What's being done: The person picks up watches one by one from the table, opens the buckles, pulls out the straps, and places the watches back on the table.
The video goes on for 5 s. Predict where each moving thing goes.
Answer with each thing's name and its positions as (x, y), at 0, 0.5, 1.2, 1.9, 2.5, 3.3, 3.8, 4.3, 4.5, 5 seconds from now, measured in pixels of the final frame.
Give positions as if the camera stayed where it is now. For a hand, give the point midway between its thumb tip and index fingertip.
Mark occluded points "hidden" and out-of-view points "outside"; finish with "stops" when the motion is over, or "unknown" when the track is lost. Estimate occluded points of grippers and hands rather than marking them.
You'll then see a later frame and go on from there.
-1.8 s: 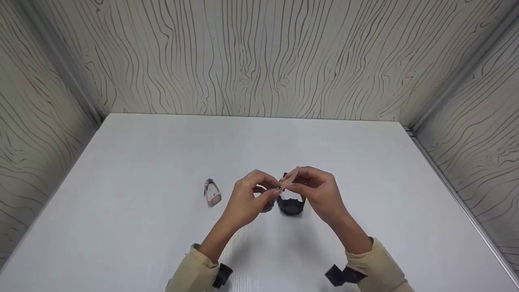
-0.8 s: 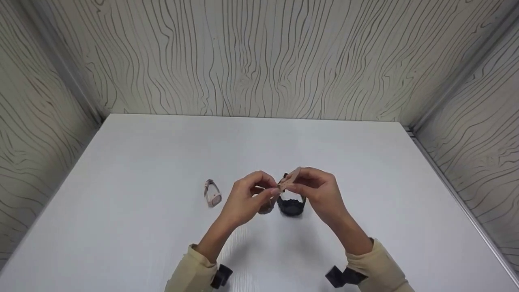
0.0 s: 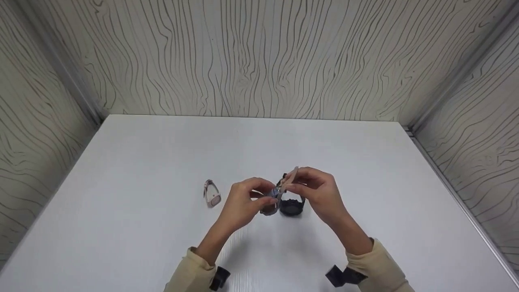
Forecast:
gray-blue wristwatch: (275, 195) (273, 197) (271, 198) (271, 196) (270, 197) (261, 203) (254, 206) (248, 210) stops
left hand: (282, 200) (281, 198) (278, 193) (271, 188) (261, 185) (253, 188) (246, 190) (242, 194) stops
right hand: (292, 191) (289, 188) (283, 195) (286, 195) (290, 189) (275, 195) (267, 199) (263, 196) (262, 199) (260, 201)

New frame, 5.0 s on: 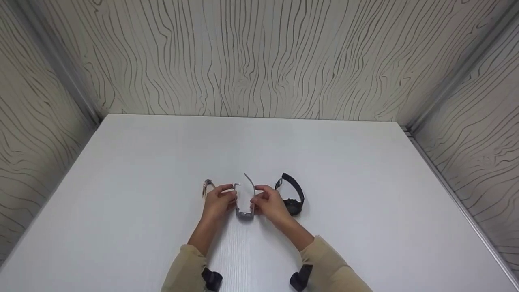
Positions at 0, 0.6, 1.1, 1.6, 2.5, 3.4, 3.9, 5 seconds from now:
pink wristwatch: (207, 187) (207, 187) (207, 187) (207, 187) (207, 187) (207, 187) (212, 195) (222, 191)
left hand: (241, 196) (240, 197) (241, 198) (239, 198) (212, 188) (206, 199) (208, 200) (222, 197)
right hand: (260, 201) (259, 204) (258, 205) (260, 203) (249, 194) (232, 201) (227, 205) (240, 200)

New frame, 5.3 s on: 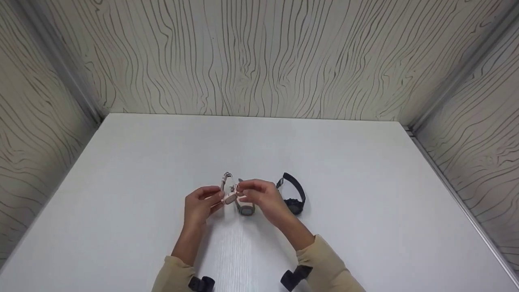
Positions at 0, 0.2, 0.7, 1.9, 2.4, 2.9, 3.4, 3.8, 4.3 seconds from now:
pink wristwatch: (229, 191) (235, 190) (254, 192) (270, 192) (272, 192) (274, 193) (276, 195) stops
left hand: (228, 197) (234, 197) (253, 197) (270, 198) (271, 196) (278, 195) (281, 197) (279, 200) (281, 203)
right hand: (247, 196) (252, 193) (269, 193) (284, 193) (285, 192) (287, 194) (288, 197) (286, 197) (283, 198)

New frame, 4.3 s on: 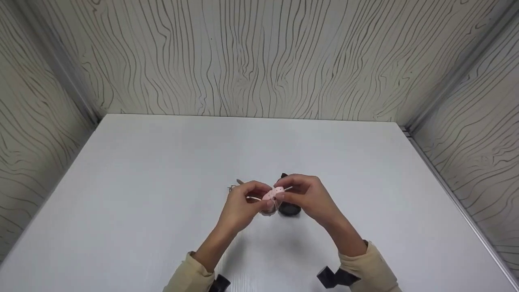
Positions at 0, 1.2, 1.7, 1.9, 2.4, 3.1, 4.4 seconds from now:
left hand: (279, 204) (279, 201) (275, 202) (273, 202) (268, 205) (269, 204) (277, 204)

